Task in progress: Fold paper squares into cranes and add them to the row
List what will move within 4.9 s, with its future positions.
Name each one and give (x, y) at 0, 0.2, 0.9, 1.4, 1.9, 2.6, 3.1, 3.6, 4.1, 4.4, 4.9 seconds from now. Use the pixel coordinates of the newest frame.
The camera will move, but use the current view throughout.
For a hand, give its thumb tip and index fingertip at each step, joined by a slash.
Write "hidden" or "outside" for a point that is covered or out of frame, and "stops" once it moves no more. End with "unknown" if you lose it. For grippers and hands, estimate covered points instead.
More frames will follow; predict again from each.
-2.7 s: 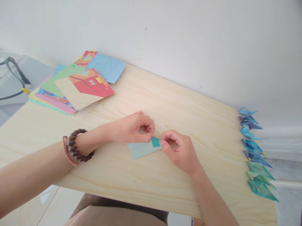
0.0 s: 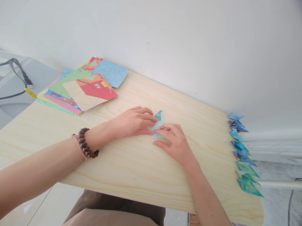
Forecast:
teal patterned origami paper: (157, 126) (159, 124) (159, 122) (158, 120) stops
left hand: (152, 133)/(156, 128) (153, 133)/(157, 126) (153, 129)/(154, 126) (154, 126)/(152, 127) (154, 127)/(152, 127) (153, 127)/(157, 123) (151, 128)/(155, 127) stops
right hand: (157, 143)/(156, 133) (160, 136)/(157, 135) (161, 136)/(159, 134) (164, 133)/(161, 130) (164, 128)/(163, 129) (165, 127)/(165, 129) stops

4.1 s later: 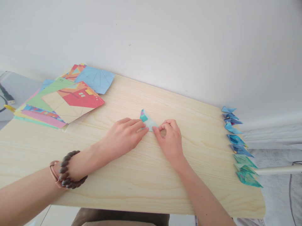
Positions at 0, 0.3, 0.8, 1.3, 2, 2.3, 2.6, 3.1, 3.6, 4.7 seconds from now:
teal patterned origami paper: (150, 122) (149, 122) (149, 122) (150, 122) (150, 123) (150, 123) (150, 124) (150, 124) (152, 128) (152, 129)
left hand: (142, 134)/(146, 132) (142, 134)/(145, 132) (142, 134)/(145, 133) (141, 133)/(145, 132) (141, 135)/(145, 133) (141, 135)/(145, 133) (141, 134)/(145, 133) (141, 134)/(145, 133) (144, 141)/(151, 137) (142, 145)/(147, 141)
right hand: (157, 128)/(159, 132) (157, 128)/(160, 132) (156, 128)/(160, 132) (158, 129)/(161, 129) (159, 132)/(162, 128) (155, 131)/(160, 127) (158, 131)/(161, 127) (164, 133)/(163, 127) (159, 133)/(162, 128) (165, 135)/(163, 129)

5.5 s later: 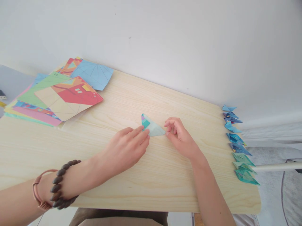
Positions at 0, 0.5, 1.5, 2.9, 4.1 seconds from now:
teal patterned origami paper: (153, 128) (153, 128) (153, 127) (153, 128) (147, 133)
left hand: (142, 143)/(146, 141) (143, 144)/(146, 142) (145, 145)/(148, 142) (145, 144)/(148, 142) (145, 128)/(142, 125)
right hand: (169, 134)/(165, 127) (168, 134)/(164, 126) (156, 135)/(162, 126) (171, 132)/(167, 124) (156, 131)/(154, 127)

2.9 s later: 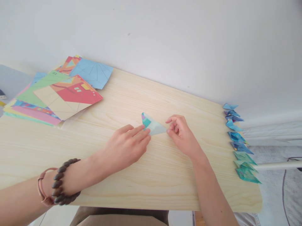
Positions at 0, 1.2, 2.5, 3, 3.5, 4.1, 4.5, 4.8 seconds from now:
teal patterned origami paper: (153, 127) (147, 131) (151, 135) (150, 137) stops
left hand: (145, 143)/(148, 141) (145, 127)/(142, 124) (147, 135)/(152, 129) (148, 135)/(148, 133) (144, 133)/(146, 134) (139, 135)/(146, 133) (136, 138)/(144, 135) (133, 138)/(145, 137)
right hand: (171, 131)/(167, 123) (157, 130)/(154, 126) (159, 131)/(156, 130) (156, 137)/(157, 134) (160, 137)/(158, 136) (163, 138)/(157, 137) (165, 138)/(155, 137) (164, 139)/(155, 138)

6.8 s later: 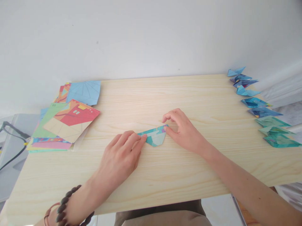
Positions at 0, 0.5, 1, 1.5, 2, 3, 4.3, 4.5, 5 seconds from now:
teal patterned origami paper: (154, 136) (154, 135) (152, 133) (150, 135) (154, 135) (155, 135) (157, 126) (154, 122) (150, 124)
left hand: (139, 146)/(146, 138) (136, 149)/(145, 139) (137, 148)/(147, 138) (138, 149)/(146, 140) (138, 149)/(144, 142) (137, 149)/(143, 143) (147, 125)/(149, 127) (142, 128)/(148, 123) (141, 132)/(148, 128)
right hand: (170, 128)/(164, 123) (175, 127)/(164, 122) (153, 128)/(154, 121) (151, 133)/(149, 124) (161, 128)/(156, 120) (173, 124)/(165, 118) (168, 123)/(167, 117) (169, 123)/(164, 124) (166, 127)/(160, 128)

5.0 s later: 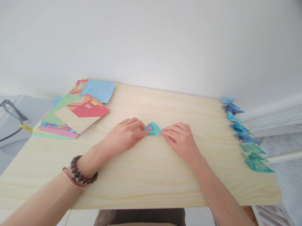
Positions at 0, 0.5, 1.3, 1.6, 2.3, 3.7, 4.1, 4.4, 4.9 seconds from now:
left hand: (144, 136)/(150, 133) (143, 134)/(146, 134) (145, 134)/(145, 133) (151, 132)/(147, 134) (149, 133)/(141, 136) (145, 134)/(136, 132) (143, 134)/(142, 129) (142, 134)/(150, 135) (142, 134)/(150, 135)
right hand: (166, 135)/(161, 135) (167, 136)/(163, 135) (165, 131)/(166, 133) (165, 132)/(167, 133) (164, 131)/(168, 134) (164, 132)/(170, 133) (167, 132)/(170, 130) (166, 132)/(170, 130) (158, 134)/(162, 127)

